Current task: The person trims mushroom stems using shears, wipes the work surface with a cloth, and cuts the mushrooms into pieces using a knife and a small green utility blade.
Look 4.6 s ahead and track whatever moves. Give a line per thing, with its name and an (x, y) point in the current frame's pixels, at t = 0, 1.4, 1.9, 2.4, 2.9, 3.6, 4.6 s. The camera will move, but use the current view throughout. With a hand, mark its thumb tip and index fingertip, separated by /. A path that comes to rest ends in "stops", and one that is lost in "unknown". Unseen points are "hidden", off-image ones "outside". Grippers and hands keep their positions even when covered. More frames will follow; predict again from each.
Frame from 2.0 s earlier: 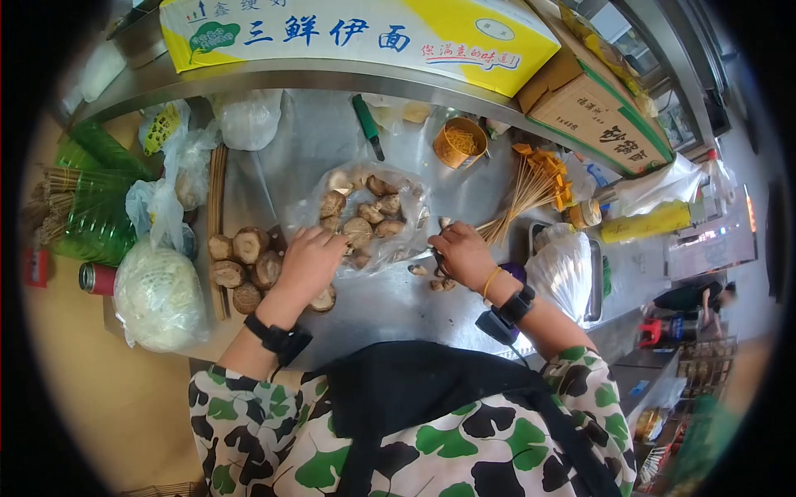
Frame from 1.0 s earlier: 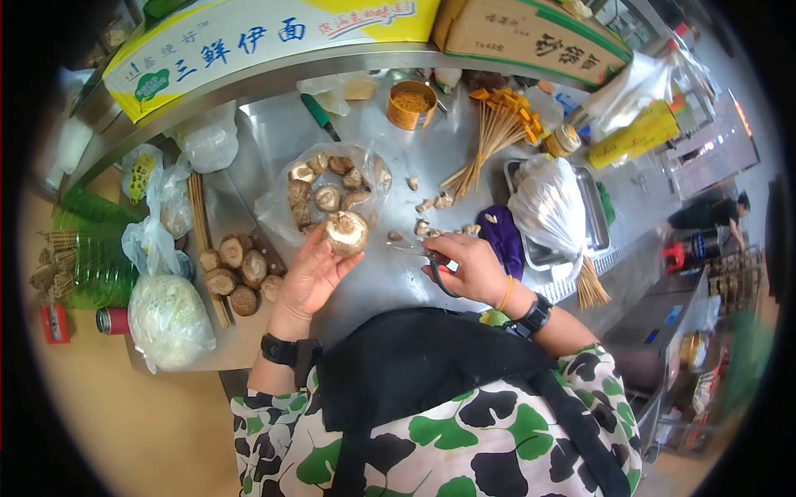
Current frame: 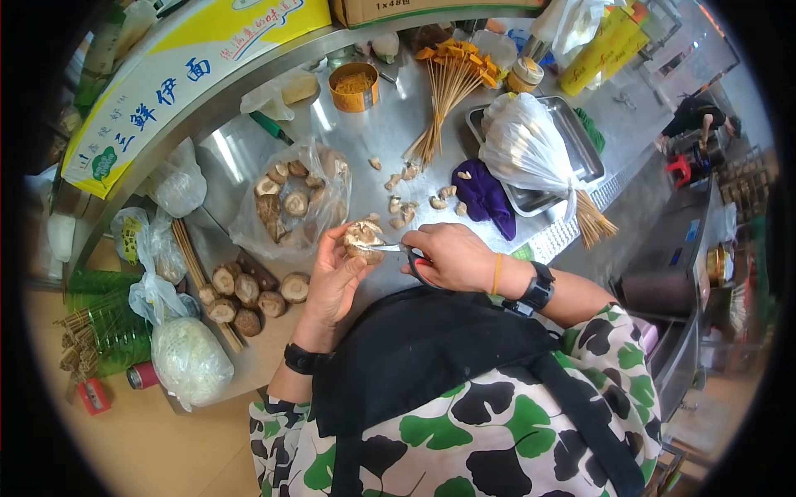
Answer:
red and black kitchen shears: (408, 252) (415, 255) (394, 288) (423, 240) (388, 234) (327, 186) (320, 155)
shiitake mushroom: (363, 241) (341, 256) (354, 255) (223, 278) (231, 273) stops
left hand: (363, 257)/(351, 225) (322, 254)/(341, 231) (335, 252)/(355, 225) (213, 277)/(208, 269) (268, 252)/(260, 228) (294, 232)/(296, 215) (296, 198)/(288, 183)
right hand: (407, 269)/(412, 249) (429, 268)/(410, 251) (409, 291)/(368, 263) (421, 260)/(415, 235) (404, 242)/(363, 218) (333, 191)/(307, 178) (319, 164)/(312, 147)

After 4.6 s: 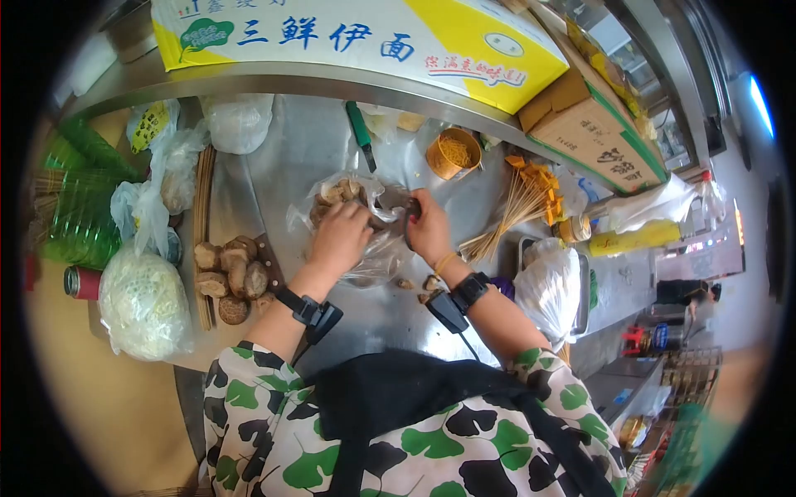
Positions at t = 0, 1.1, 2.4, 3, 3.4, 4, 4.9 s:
red and black kitchen shears: (413, 209) (449, 266) (478, 282) (415, 332) (349, 324) (343, 268) (338, 260)
clear plastic bag of mushrooms: (354, 224) (376, 251) (309, 135) (302, 127) stops
mushroom stem scraps: (425, 287) (425, 287) (425, 287) (425, 287) (425, 287) (441, 278) (439, 303)
left hand: (368, 233)/(369, 214) (368, 318)/(372, 297) (307, 133)/(316, 119) (427, 318)/(436, 320) (361, 310)/(370, 305) (344, 262)/(345, 236) (429, 320)/(453, 289)
right hand: (405, 216)/(411, 197) (430, 276)/(433, 260) (470, 293)/(478, 273) (424, 341)/(423, 317) (489, 308)/(498, 295) (469, 295)/(482, 280) (457, 330)/(477, 302)

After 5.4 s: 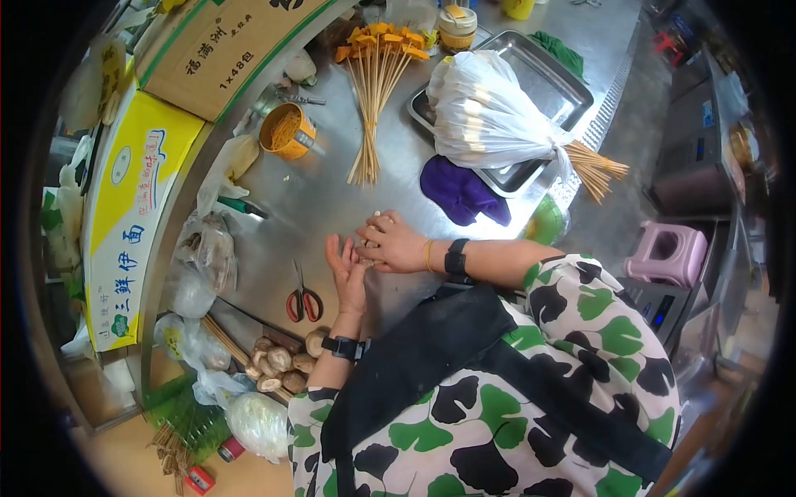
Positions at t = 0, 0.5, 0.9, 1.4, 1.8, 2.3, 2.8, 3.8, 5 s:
mushroom stem scraps: (367, 245) (363, 229) (555, 244) (543, 220) (543, 220) (543, 220) hidden hidden hidden
purple cloth: (463, 191) (463, 191) (463, 191) (463, 191) (463, 191) (463, 191) (454, 189) (454, 295) (301, 208)
left hand: (360, 264)/(331, 235) (348, 280)/(344, 264) (387, 251)/(371, 226) (426, 248)/(429, 230) (487, 269)/(503, 251) (412, 260)/(414, 239) (323, 316)/(298, 303) (320, 322)/(297, 310) (318, 319)/(293, 304)
right hand: (378, 270)/(360, 251) (371, 240)/(360, 231) (568, 233)/(559, 223) (588, 212)/(577, 218) (516, 234)/(497, 248) (570, 226)/(562, 227) (440, 217)/(445, 173) (467, 300)/(458, 306) (303, 205)/(285, 201)

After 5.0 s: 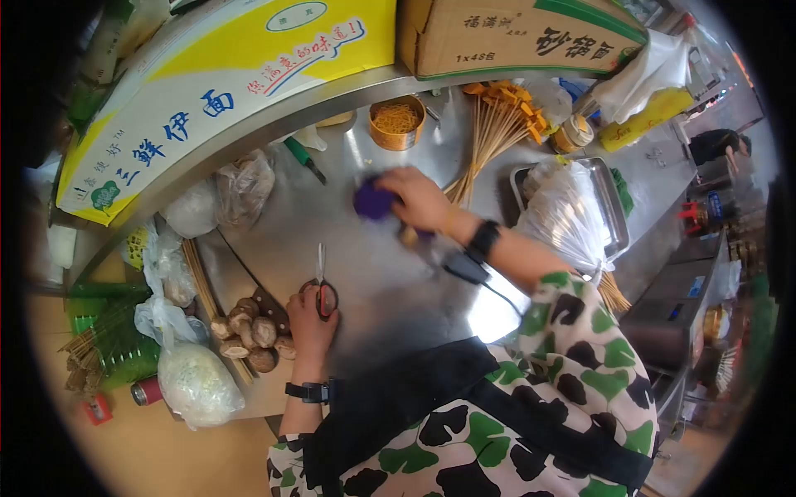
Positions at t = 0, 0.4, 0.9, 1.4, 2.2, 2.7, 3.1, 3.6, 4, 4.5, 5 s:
red and black kitchen shears: (322, 291) (316, 287) (309, 279) (287, 348) (316, 338) (333, 304) (335, 271) (341, 158) (339, 150) stops
purple cloth: (383, 201) (385, 254) (542, 347) (384, 231) (394, 344) (545, 315) (436, 255) (525, 321) (482, 231) (489, 226) (489, 226)
left hand: (333, 313)/(316, 286) (328, 308)/(311, 285) (330, 303)/(314, 286) (289, 381)/(279, 356) (321, 374)/(313, 348) (336, 343)/(332, 315) (335, 296)/(332, 273) (339, 228)/(331, 206) (327, 368)/(313, 352) (303, 317)/(287, 296) (294, 309)/(291, 293)
right hand: (397, 202)/(382, 187) (392, 275)/(377, 263) (549, 358)/(551, 342) (376, 268)/(374, 236) (413, 374)/(390, 376) (551, 339)/(553, 323) (445, 275)/(430, 261) (542, 330)/(534, 324) (492, 274)/(482, 254) (500, 336)/(491, 324) (497, 334)/(491, 323)

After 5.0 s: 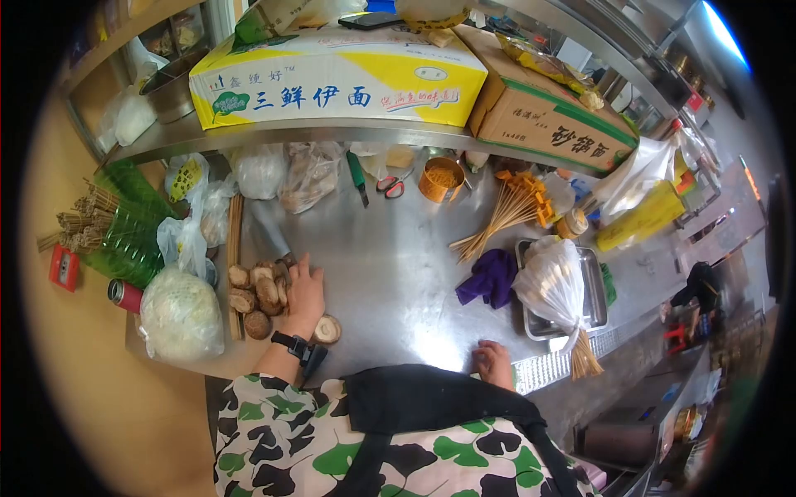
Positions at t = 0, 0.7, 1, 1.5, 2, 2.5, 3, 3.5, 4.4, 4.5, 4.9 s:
shiitake mushroom: hidden (317, 269) (317, 269) (317, 269) (317, 269) (317, 269) (317, 269) (317, 269) (325, 270) (358, 289) (415, 329)
cleaver with wooden handle: (272, 236) (341, 247) (341, 247) (339, 242) (308, 234) stops
green utility knife: (358, 176) (358, 176) (358, 176) (358, 176) (361, 181) (382, 229) (431, 304) (446, 343) (472, 316) (474, 317) (478, 347)
left hand: (317, 283)/(318, 270) (395, 313)/(405, 306) (324, 306)/(327, 291) (320, 280)/(317, 262) (321, 277)/(322, 264) (365, 270)/(369, 247) (445, 306)/(456, 300) (445, 311)/(457, 312) (337, 278)/(326, 261) (369, 297)/(362, 276) (420, 342)/(418, 314)
right hand: (480, 365)/(477, 353) (483, 356)/(478, 346) (450, 310)/(443, 301) (383, 270)/(370, 254) (363, 215)/(362, 204) (399, 247)/(398, 243) (451, 325)/(439, 314) (460, 351)/(450, 357) (476, 330)/(471, 335) (476, 331)/(475, 333) (484, 361)/(483, 354)

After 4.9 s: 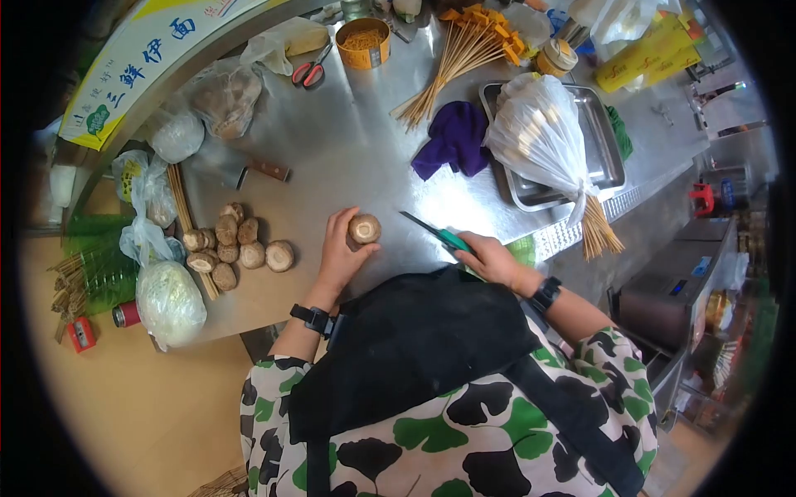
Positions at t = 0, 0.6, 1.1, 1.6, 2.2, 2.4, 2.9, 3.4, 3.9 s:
green utility knife: (444, 236) (424, 248) (411, 242) (399, 233) (396, 235) (395, 234) (406, 232) (402, 252) (403, 253)
left hand: (375, 244)/(361, 212) (364, 234)/(359, 213) (371, 236)/(361, 209) (372, 234)/(358, 220) (370, 233)/(357, 223) (370, 233)/(356, 224) (373, 237)/(359, 224) (367, 242)/(363, 235) (368, 243)/(364, 239)
right hand: (458, 253)/(458, 242) (440, 263)/(443, 250) (430, 257)/(434, 244) (418, 249)/(424, 239) (416, 250)/(422, 241) (414, 248)/(421, 239) (424, 247)/(433, 238) (417, 265)/(427, 256) (417, 264)/(425, 255)

